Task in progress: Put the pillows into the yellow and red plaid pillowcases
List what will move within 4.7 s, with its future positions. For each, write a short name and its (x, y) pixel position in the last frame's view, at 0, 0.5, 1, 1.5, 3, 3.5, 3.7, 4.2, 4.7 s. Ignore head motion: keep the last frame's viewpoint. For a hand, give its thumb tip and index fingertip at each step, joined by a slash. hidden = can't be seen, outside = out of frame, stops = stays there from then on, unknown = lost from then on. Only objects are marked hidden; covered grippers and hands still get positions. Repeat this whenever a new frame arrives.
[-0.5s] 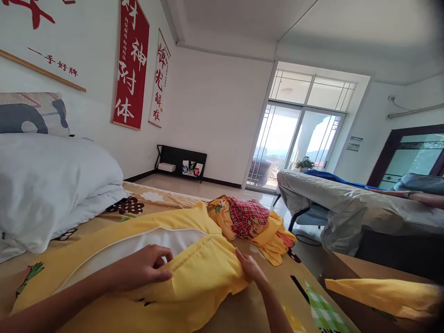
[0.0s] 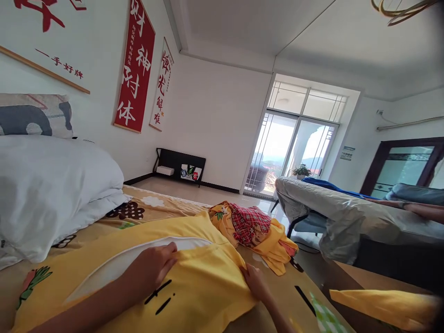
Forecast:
pillow in yellow pillowcase: (149, 276) (149, 275) (160, 282) (179, 286) (172, 295) (167, 319) (171, 317) (170, 316) (171, 313)
left hand: (175, 253)/(173, 257) (159, 258)/(165, 245) (144, 226)/(145, 231) (175, 213)/(166, 220) (126, 209)/(141, 202) (133, 241)/(144, 238) (171, 271)/(176, 268) (172, 279)/(166, 285) (180, 265)/(181, 249)
right hand: (242, 265)/(245, 274) (232, 257)/(230, 268) (248, 244)/(246, 253) (280, 311)/(274, 318) (269, 246)/(254, 222) (245, 271)/(235, 254) (235, 271)/(225, 263) (226, 291)/(228, 303) (225, 275)/(224, 272)

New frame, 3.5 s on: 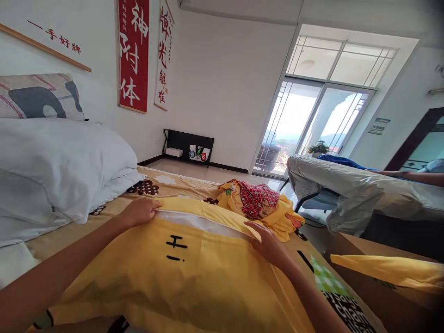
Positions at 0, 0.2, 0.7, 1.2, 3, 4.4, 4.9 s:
pillow in yellow pillowcase: (187, 266) (190, 264) (190, 264) (190, 263) (166, 269) (166, 255) (167, 254)
left hand: (154, 211)/(162, 208) (189, 233)/(192, 232) (190, 239)/(185, 243) (195, 230)/(195, 218) unknown
right hand: (253, 236)/(244, 223) (244, 235)/(235, 229) (236, 250)/(238, 258) (235, 239)/(233, 237) (189, 298)/(194, 266) (201, 229)/(202, 234) (203, 229)/(207, 238)

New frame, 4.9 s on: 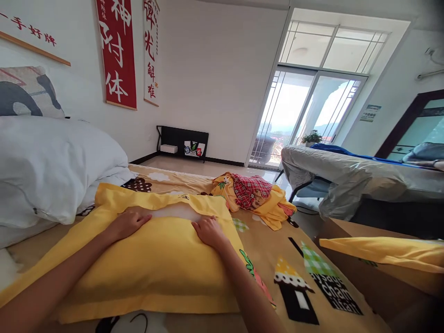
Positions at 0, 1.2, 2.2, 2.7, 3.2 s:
pillow in yellow pillowcase: (156, 250) (154, 275) (158, 255) (156, 254) (160, 250)
left hand: (151, 215)/(135, 232) (150, 230)/(130, 245) (214, 247)/(217, 239) (228, 245)/(228, 243) (234, 233)/(237, 229)
right hand: (192, 223)/(198, 231) (210, 249)/(217, 265) (230, 224)/(226, 223) (245, 222)/(234, 213) (252, 223)/(241, 213)

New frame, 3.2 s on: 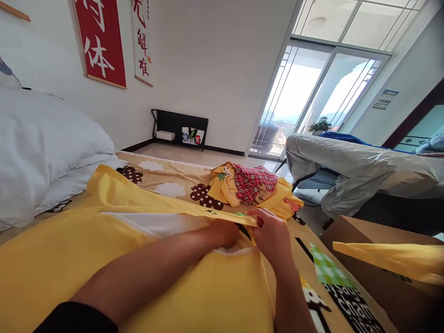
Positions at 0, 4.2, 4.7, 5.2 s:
pillow in yellow pillowcase: (142, 259) (168, 252) (152, 258) (160, 251)
right hand: (259, 227)/(245, 214) (255, 236)/(237, 225) (253, 214)/(254, 228) (249, 207)/(249, 210)

